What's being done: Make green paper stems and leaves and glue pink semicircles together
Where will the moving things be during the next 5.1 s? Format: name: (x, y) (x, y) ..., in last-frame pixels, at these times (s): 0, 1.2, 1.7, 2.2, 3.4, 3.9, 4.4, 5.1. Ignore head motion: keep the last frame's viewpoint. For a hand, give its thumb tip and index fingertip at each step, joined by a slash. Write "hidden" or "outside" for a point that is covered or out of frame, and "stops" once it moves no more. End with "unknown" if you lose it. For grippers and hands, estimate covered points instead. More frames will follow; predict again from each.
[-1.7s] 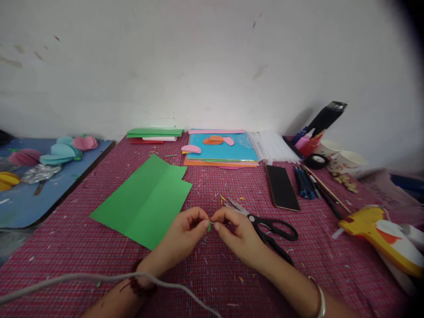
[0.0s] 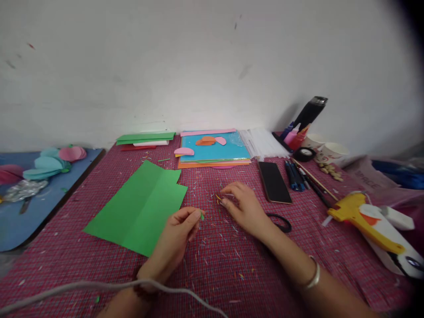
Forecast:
small rolled green paper strip: (202, 217) (209, 227) (209, 228) (209, 221) (209, 220) (199, 220) hidden hidden
large green paper sheet: (140, 209) (140, 209) (140, 209) (140, 209) (140, 209) (140, 209) (140, 209) (123, 206)
left hand: (202, 211)/(203, 216) (204, 230)/(207, 220) (198, 225)/(201, 221) (194, 213)/(195, 216) (209, 222)/(207, 220) (199, 219)/(198, 222) (195, 179)/(198, 173) (105, 206)/(108, 203)
right hand: (224, 200)/(222, 199) (217, 230)/(218, 236) (219, 233)/(219, 238) (213, 223)/(215, 229) (211, 224)/(215, 230) (233, 219)/(223, 219) unknown

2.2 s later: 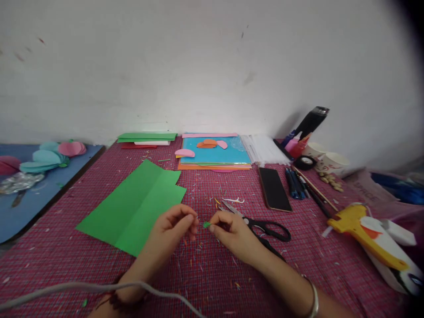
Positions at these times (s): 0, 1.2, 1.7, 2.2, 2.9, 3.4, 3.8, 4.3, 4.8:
small rolled green paper strip: (207, 225) (207, 225) (196, 224) hidden hidden hidden hidden hidden hidden
large green paper sheet: (135, 208) (135, 208) (135, 208) (135, 208) (116, 203) (126, 222) (134, 240) (146, 265) (142, 252)
left hand: (192, 217)/(193, 219) (207, 226)/(205, 224) (196, 223)/(195, 226) (194, 181)/(197, 176) (100, 204)/(103, 202) unknown
right hand: (210, 227)/(213, 234) (208, 229)/(212, 235) (231, 225)/(221, 224) unknown

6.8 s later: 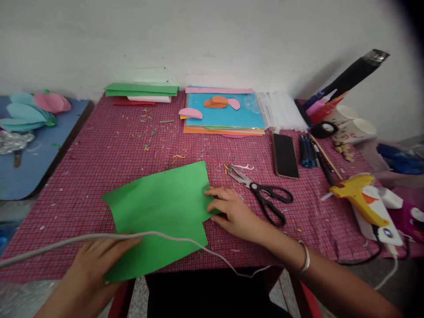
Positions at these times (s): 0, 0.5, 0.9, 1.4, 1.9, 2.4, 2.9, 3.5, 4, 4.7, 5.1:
large green paper sheet: (161, 216) (159, 210) (160, 199) (161, 195) (158, 198) (159, 199) (161, 198) (160, 198) (161, 202) stops
left hand: (127, 264)/(138, 242) (183, 242)/(194, 239) (185, 227)/(187, 232) (174, 212)/(175, 215) (172, 223)/(199, 217) (173, 223)/(201, 219) (176, 223)/(200, 219) (181, 228)/(198, 223) (204, 247)/(211, 228) (208, 241)/(202, 219) (166, 239)/(167, 218)
right hand: (215, 215)/(208, 214) (211, 219)/(205, 220) (212, 215)/(210, 217) (209, 209)/(211, 214) (209, 209)/(212, 213) (224, 198)/(221, 197) (217, 204)/(218, 208) (217, 229)/(204, 218) (216, 229)/(205, 218) (218, 233)/(208, 216) (229, 224)/(217, 210)

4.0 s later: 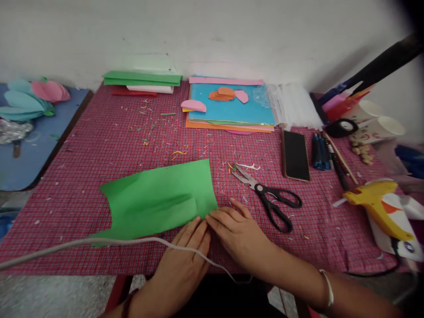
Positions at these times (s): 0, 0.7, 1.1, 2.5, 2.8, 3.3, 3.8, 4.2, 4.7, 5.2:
large green paper sheet: (159, 201) (159, 198) (159, 200) (177, 227) (190, 229) (189, 237) (193, 233) (193, 232) (191, 232) (191, 235)
black-handled scissors: (268, 194) (268, 194) (268, 194) outside outside (261, 316) (262, 313) (263, 313) (262, 316) (260, 317)
left hand: (203, 250)/(211, 230) (207, 244)/(202, 220) (163, 239)/(165, 217) (200, 249)/(218, 231) (209, 260)/(228, 246) (213, 273)/(234, 260) (215, 270)/(236, 256) (215, 268)/(235, 256) (213, 271)/(235, 260) (211, 272)/(233, 261)
right hand: (217, 231)/(205, 219) (218, 236)/(208, 218) (231, 227)/(218, 212) outside/(259, 294) outside/(243, 273) outside/(242, 272) outside/(243, 270) outside/(243, 270) outside/(241, 275) outside/(239, 277)

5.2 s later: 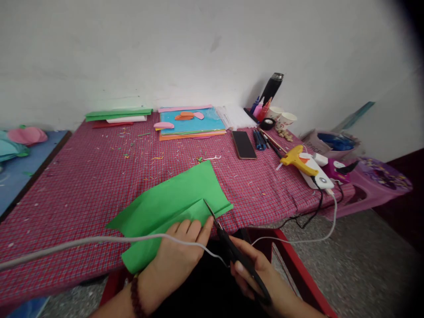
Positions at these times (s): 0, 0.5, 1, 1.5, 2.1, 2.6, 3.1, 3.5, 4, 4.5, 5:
large green paper sheet: (173, 210) (139, 209) (131, 214) (136, 220) (135, 217) (134, 216) (133, 216) (133, 218) (133, 216) (133, 215) (136, 214)
black-handled scissors: (235, 250) (253, 266) (252, 200) (242, 220) (244, 211) (240, 199) stops
left hand: (195, 237)/(210, 220) (163, 228)/(168, 229) (183, 219)/(183, 217) (168, 252)/(179, 243) (165, 250)/(178, 244) (167, 240)/(169, 244) (167, 237)/(168, 240) (165, 256)/(168, 260) (163, 240)/(168, 241) (165, 249)/(173, 242) (137, 249)/(142, 237)
right hand: (234, 262)/(221, 239) (253, 279)/(236, 247) (259, 209)/(251, 190) (247, 227)/(228, 212) (252, 218)/(237, 201) (247, 207)/(237, 192) (196, 239)/(184, 230) (190, 244)/(186, 247) (186, 235)/(182, 236) (183, 241)/(183, 239) (183, 233)/(186, 237)

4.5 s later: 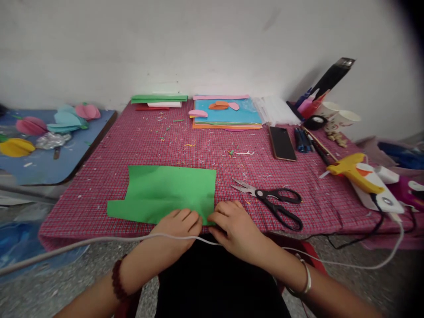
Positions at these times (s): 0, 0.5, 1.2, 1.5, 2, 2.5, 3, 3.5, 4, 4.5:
large green paper sheet: (168, 193) (171, 193) (171, 184) (172, 175) (158, 150) (168, 157) (171, 160) stops
black-handled scissors: (270, 199) (270, 199) (270, 199) (270, 199) (269, 201) (278, 198) (251, 203) (242, 199) (242, 199) (239, 199)
left hand: (193, 230)/(200, 226) (169, 224)/(174, 215) (192, 213)/(207, 226) (207, 187)/(205, 199) (190, 159)/(184, 161) (211, 174)/(201, 174) (214, 177)/(205, 177) (217, 178)/(208, 178) (217, 179)/(209, 178) (210, 180)/(208, 188)
right hand: (210, 228)/(210, 225) (211, 220)/(213, 224) (212, 206)/(209, 211) (223, 197)/(216, 199) (283, 211)/(273, 197) (285, 211)/(268, 189) (262, 214)/(234, 212) (253, 206)/(226, 199) (249, 205)/(226, 199) (245, 207)/(223, 200)

